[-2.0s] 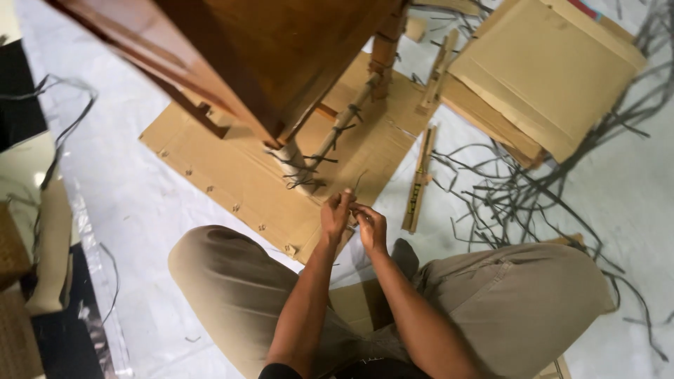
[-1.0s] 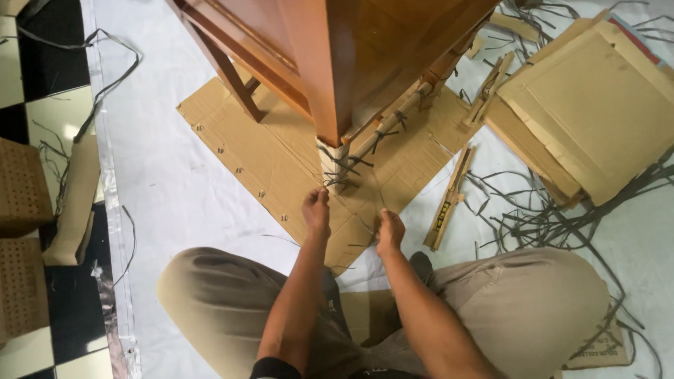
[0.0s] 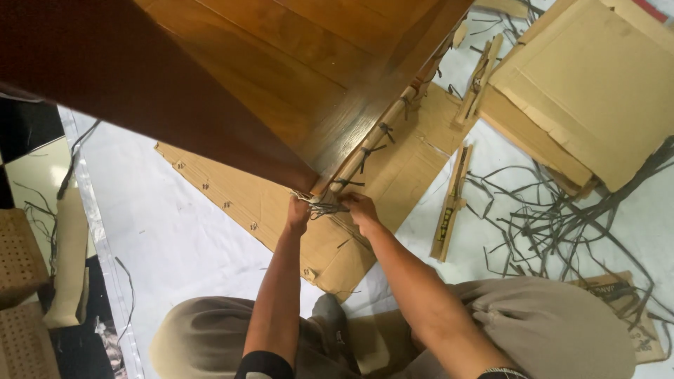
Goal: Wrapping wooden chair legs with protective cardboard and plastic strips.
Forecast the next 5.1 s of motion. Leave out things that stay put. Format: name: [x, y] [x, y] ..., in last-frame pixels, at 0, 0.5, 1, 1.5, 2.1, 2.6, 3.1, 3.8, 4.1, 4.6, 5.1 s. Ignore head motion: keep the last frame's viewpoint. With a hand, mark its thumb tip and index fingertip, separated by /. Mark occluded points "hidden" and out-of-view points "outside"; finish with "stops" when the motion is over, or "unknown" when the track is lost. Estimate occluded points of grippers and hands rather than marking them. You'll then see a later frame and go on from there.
thin black plastic strip: [326, 208] [325, 207] [325, 223] [334, 238] [335, 238] [334, 232] stops
left hand: [316, 208]/[313, 204] [314, 212]/[309, 212] [321, 225]/[319, 225] [330, 237]/[330, 236] [336, 241]/[333, 240] [336, 245]/[333, 241] [329, 243]/[328, 239] [316, 232]/[322, 233] [327, 231]/[329, 230] [327, 235]/[326, 234] [333, 240]/[329, 232]
right hand: [342, 200]/[343, 194] [346, 211]/[346, 213] [332, 229]/[334, 229] [336, 249]/[337, 248] [346, 246]/[348, 244] [331, 234]/[334, 230] [336, 244]/[327, 235] stops

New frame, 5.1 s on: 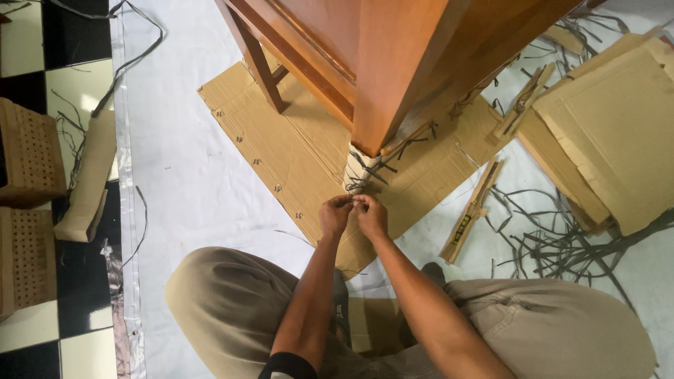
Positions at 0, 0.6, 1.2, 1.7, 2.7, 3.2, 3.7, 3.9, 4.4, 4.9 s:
left hand: [353, 206]/[351, 198] [340, 202]/[337, 199] [338, 204]/[341, 201] [353, 212]/[353, 207] [353, 211]/[354, 207] [353, 210]/[356, 206] [349, 195]/[350, 199] stops
right hand: [356, 204]/[353, 200] [355, 204]/[355, 201] [367, 198]/[369, 196] [365, 201]/[367, 200] [354, 200]/[356, 197] [361, 204]/[352, 199] [358, 199]/[359, 196] [357, 200]/[357, 198] [360, 198]/[363, 197] [358, 200]/[356, 195]

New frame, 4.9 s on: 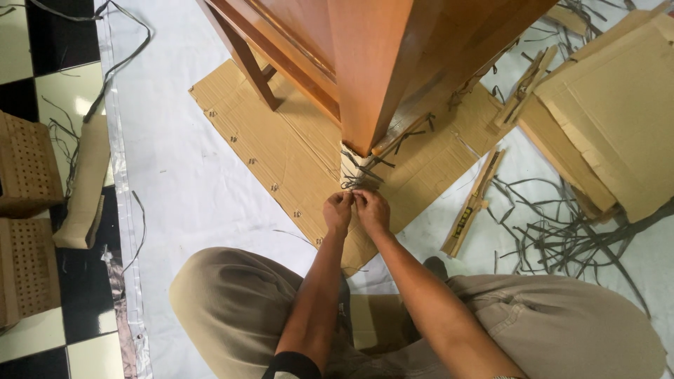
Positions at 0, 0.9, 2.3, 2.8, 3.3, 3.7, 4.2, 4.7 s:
left hand: [349, 193]/[351, 198] [350, 200]/[349, 192] [346, 191]/[344, 191] [345, 190]/[343, 189] [347, 192]/[345, 189] [344, 191]/[343, 188] [332, 161]/[332, 155] [304, 99]/[294, 88]
right hand: [356, 198]/[354, 193] [355, 198]/[352, 194] [364, 195]/[367, 191] [364, 200]/[372, 195] [368, 210]/[372, 204] [382, 207]/[385, 203] [416, 149]/[421, 148] [400, 130]/[441, 111]

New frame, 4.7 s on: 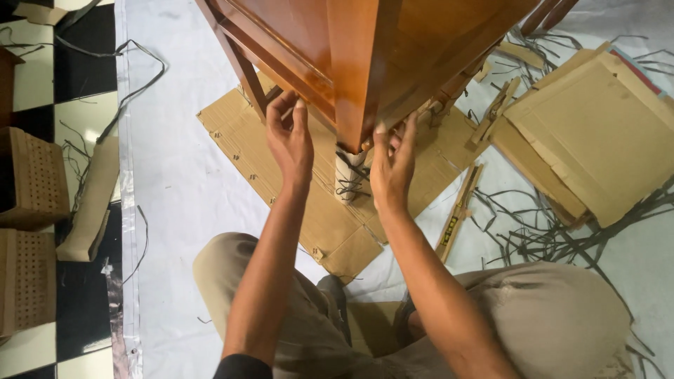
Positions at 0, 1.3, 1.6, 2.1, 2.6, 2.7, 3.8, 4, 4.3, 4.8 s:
wooden chair: [356, 63] [339, 47] [339, 42] [343, 24] [306, 45] [306, 50] [302, 56] [302, 53] [321, 53] [347, 54]
large flat cardboard sheet: [335, 163] [326, 159] [328, 157] [331, 146] [320, 156] [320, 159] [313, 156] [315, 154] [330, 154] [336, 149]
left hand: [300, 101]/[292, 93] [284, 77]/[274, 64] [216, 30]/[199, 20] outside [159, 33]/[173, 29] [160, 48]/[171, 39] [188, 118]/[202, 105] [189, 121]/[201, 107] [211, 125]/[219, 113] [289, 154]/[299, 153]
right hand: [379, 126]/[413, 114] [395, 100]/[432, 76] [398, 107]/[423, 73] [404, 110]/[423, 82] [414, 98]/[428, 76] [415, 101]/[422, 74] [374, 132]/[406, 102] [374, 135]/[406, 100] [393, 123]/[428, 83] [445, 83]/[480, 54]

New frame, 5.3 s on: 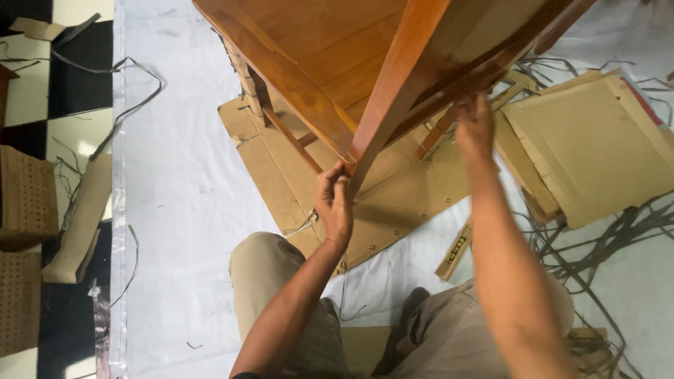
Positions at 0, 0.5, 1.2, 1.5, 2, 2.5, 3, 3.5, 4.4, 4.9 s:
wooden chair: [369, 74] [373, 76] [370, 72] [372, 72] [365, 73] [337, 55] stops
folded cardboard strip with yellow label: [460, 244] [460, 244] [460, 244] [460, 244] [460, 244] [468, 220] [482, 222] [498, 220] [445, 196] [445, 196]
left hand: [344, 179]/[343, 163] [341, 170]/[350, 172] [360, 167]/[361, 159] [363, 180]/[363, 164] [365, 181]/[366, 176] [395, 232]/[391, 232] [402, 258]/[399, 253] [418, 263]/[417, 257] [420, 277]/[418, 275] [429, 285]/[427, 282]
right hand: [464, 107]/[482, 91] [418, 133]/[435, 110] [416, 119]/[435, 91] [427, 113]/[435, 94] [404, 167]/[412, 148] [415, 252]/[427, 247] [440, 258]/[439, 255] [446, 264]/[455, 257] [418, 280]/[414, 276] [426, 286]/[423, 284]

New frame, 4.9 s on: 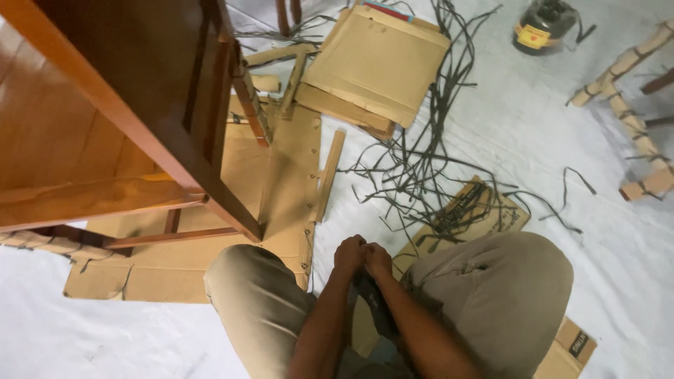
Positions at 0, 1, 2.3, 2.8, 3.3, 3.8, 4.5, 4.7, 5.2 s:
creased narrow cardboard strip: [293, 84] [293, 84] [293, 84] [293, 84] [293, 84] [299, 77] [331, 151] stops
pale rolled cardboard strip: [262, 82] [262, 82] [262, 82] [262, 82] [262, 82] [262, 82] [262, 82] [250, 10] [291, 43]
left hand: [364, 246]/[363, 245] [371, 247]/[370, 245] [309, 166]/[301, 160] [319, 151]/[304, 135] [323, 146]/[307, 135] [322, 151]/[306, 135] [323, 158]/[306, 135] [325, 156]/[308, 136] [324, 148]/[309, 132]
right hand: [365, 248]/[364, 248] [378, 252]/[377, 246] [385, 133]/[382, 130] [370, 134]/[369, 130] [325, 111]/[325, 105] [295, 97]/[294, 97] [280, 96]/[279, 93] [283, 93]/[278, 95] [323, 117]/[320, 120]

